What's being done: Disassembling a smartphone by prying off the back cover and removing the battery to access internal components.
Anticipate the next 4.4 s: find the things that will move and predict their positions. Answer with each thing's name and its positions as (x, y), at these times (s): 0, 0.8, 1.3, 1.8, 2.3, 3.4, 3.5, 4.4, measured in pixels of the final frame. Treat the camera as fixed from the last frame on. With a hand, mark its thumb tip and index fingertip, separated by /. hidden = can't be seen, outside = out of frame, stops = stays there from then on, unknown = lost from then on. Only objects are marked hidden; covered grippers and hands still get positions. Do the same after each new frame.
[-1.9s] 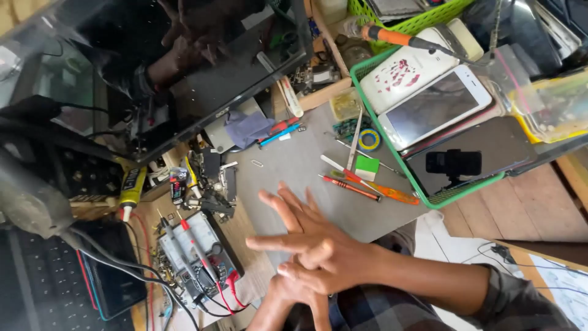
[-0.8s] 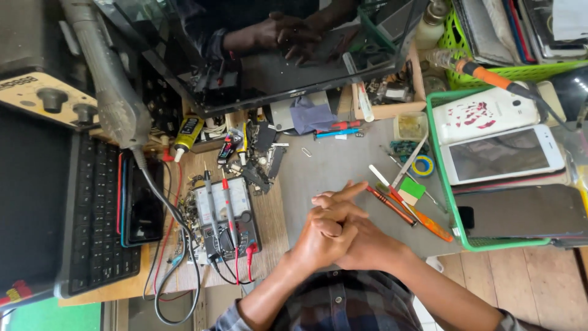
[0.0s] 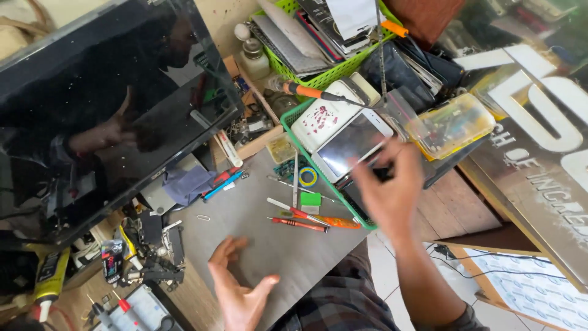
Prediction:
white smartphone: (352, 145) (371, 149) (265, 257) (245, 260) (246, 254) (234, 270) stops
left hand: (267, 275)/(229, 254) (279, 254)/(271, 238) (244, 273)/(252, 261) (234, 255)/(184, 244) (229, 258)/(192, 241) (233, 268)/(197, 244) (232, 268)/(197, 244) (233, 283)/(208, 255)
right hand: (354, 159)/(378, 149) (396, 145)/(402, 121) (297, 248)/(290, 227) (270, 262)/(260, 239) (269, 265)/(260, 246) (253, 274)/(246, 272) (253, 276)/(246, 274) (265, 283)/(246, 275)

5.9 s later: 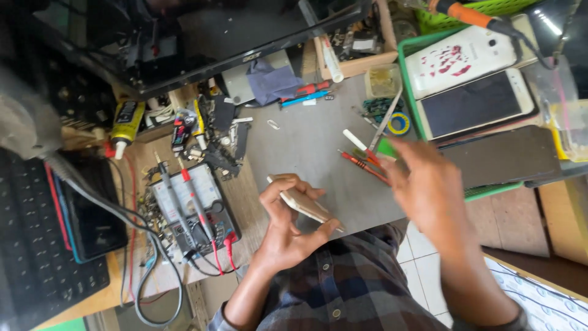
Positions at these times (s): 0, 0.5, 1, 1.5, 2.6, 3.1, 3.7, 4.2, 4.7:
white smartphone: (305, 205) (308, 204) (305, 198) (299, 171) (301, 176) (300, 177) (301, 178) stops
green plastic pry tool: (387, 148) (391, 152) (397, 159) (348, 185) (333, 192) (331, 191) (330, 193) (334, 196) (333, 199)
left hand: (335, 224)/(296, 185) (339, 223)/(300, 181) (335, 213)/(292, 166) (330, 188)/(283, 140) (333, 192)/(287, 147) (333, 191)/(285, 148) (337, 194)/(289, 151) (332, 193)/(297, 161) (329, 193)/(298, 162)
right hand: (380, 166)/(383, 150) (388, 161)/(393, 145) (390, 159)/(396, 141) (335, 181)/(333, 177) (323, 181)/(319, 182) (319, 181)/(316, 181) (317, 182)/(317, 182) (322, 189)/(322, 182) (321, 190)/(320, 184)

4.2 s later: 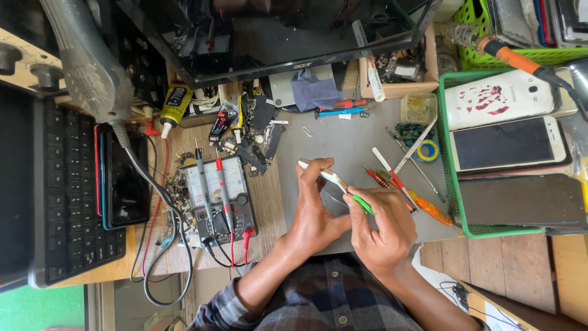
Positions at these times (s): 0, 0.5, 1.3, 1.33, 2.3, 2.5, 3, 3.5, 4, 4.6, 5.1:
green plastic pry tool: (363, 204) (362, 207) (372, 223) (373, 224) (374, 235) (413, 196) (373, 196) (361, 203) (371, 199) (359, 203) (371, 202)
left hand: (357, 203)/(330, 167) (355, 202)/(332, 167) (358, 202)/(329, 162) (360, 203)/(329, 161) (358, 193)/(321, 145) (362, 198)/(328, 152) (362, 202)/(326, 156) (360, 197)/(322, 162) (362, 201)/(321, 164) (360, 198)/(322, 165) (362, 202)/(327, 170)
right hand: (352, 196)/(353, 189) (351, 197)/(351, 191) (352, 200)/(361, 176) (355, 195)/(359, 176) (367, 237)/(373, 228) (393, 204)/(400, 189) (359, 193)/(366, 190) (353, 190)/(356, 196) (362, 195)/(365, 193) (352, 191)/(356, 199) (357, 196)/(363, 194)

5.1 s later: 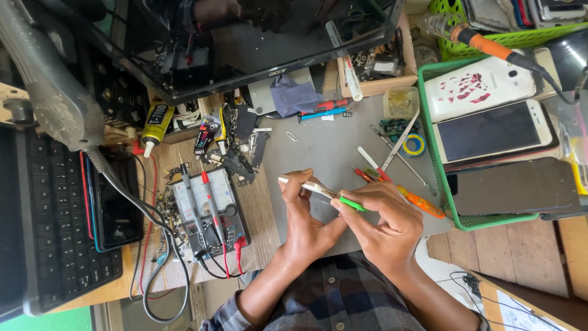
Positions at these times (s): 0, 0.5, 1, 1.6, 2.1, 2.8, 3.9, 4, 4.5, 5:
white smartphone: (318, 195) (317, 195) (321, 196) (319, 194) (320, 199) (330, 200) (352, 203) (353, 204) (355, 200) (355, 196)
green plastic pry tool: (352, 204) (345, 211) (354, 207) (351, 208) (356, 203) (370, 214) (394, 220) (394, 220) (379, 217) (382, 210)
left hand: (348, 203)/(308, 174) (341, 198)/(313, 178) (348, 204)/(317, 180) (346, 202)/(319, 178) (355, 207)/(319, 181) (359, 208)/(334, 185) (363, 209)/(364, 188) (364, 209)/(359, 186) (364, 206)/(357, 183) (365, 205)/(359, 181)
right hand: (338, 198)/(343, 196) (332, 199)/(342, 200) (336, 201)/(347, 198) (336, 198)/(345, 201) (338, 199)/(346, 197) (348, 203)/(360, 206) (379, 212)/(376, 209) (381, 214)/(378, 211) (375, 212)/(371, 206) (373, 209)/(366, 199)

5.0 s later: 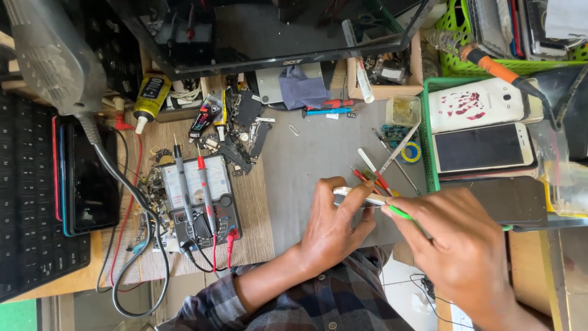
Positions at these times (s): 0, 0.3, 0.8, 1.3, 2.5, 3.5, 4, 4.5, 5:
white smartphone: (360, 197) (361, 197) (367, 196) (365, 198) (359, 195) (354, 193) (351, 193) (352, 201) (339, 194)
green plastic pry tool: (400, 212) (402, 206) (396, 201) (387, 204) (369, 204) (358, 198) (352, 200) (357, 193) (388, 207)
left hand: (367, 206)/(369, 182) (368, 207)/(371, 182) (368, 203)/(343, 171) (368, 204)/(347, 175) (367, 204)/(343, 174) (370, 203)/(342, 172) (367, 202)/(337, 171) (374, 208)/(340, 176) (331, 196)/(356, 173)
right hand: (390, 211)/(384, 201) (389, 210)/(384, 201) (394, 210)/(404, 203) (392, 207)/(405, 215) (375, 203)/(378, 202) (368, 197)/(370, 199) (363, 196)/(369, 204) (356, 202)/(371, 203) (372, 204)/(376, 197)

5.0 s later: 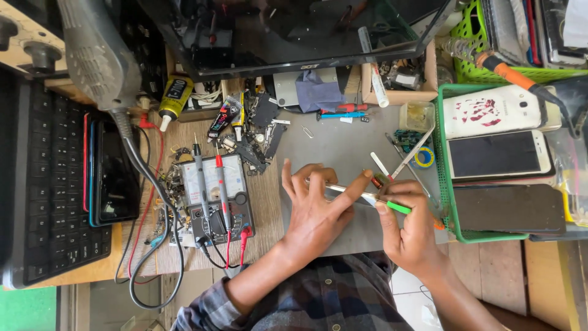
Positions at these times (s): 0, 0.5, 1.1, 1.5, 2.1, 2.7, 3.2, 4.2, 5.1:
white smartphone: (350, 194) (342, 190) (343, 194) (342, 190) (338, 193) (337, 188) (337, 189) (334, 187) (323, 184)
green plastic pry tool: (398, 208) (399, 208) (397, 206) (395, 208) (391, 211) (375, 205) (375, 200) (356, 190) (338, 182)
left hand: (342, 196)/(367, 174) (342, 197)/(364, 176) (346, 191)/(373, 179) (337, 188)/(361, 176) (350, 191)/(337, 187) (351, 188)/(338, 187) (348, 188)/(340, 187) (327, 185)/(334, 177) (303, 182)/(305, 165)
right hand: (382, 204)/(387, 197) (385, 201)/(387, 197) (391, 212)/(397, 209) (383, 208)/(384, 199) (374, 208)/(379, 206) (381, 210)/(386, 211) (375, 208)/(388, 209) (361, 197)/(365, 194) (342, 190)/(345, 186)

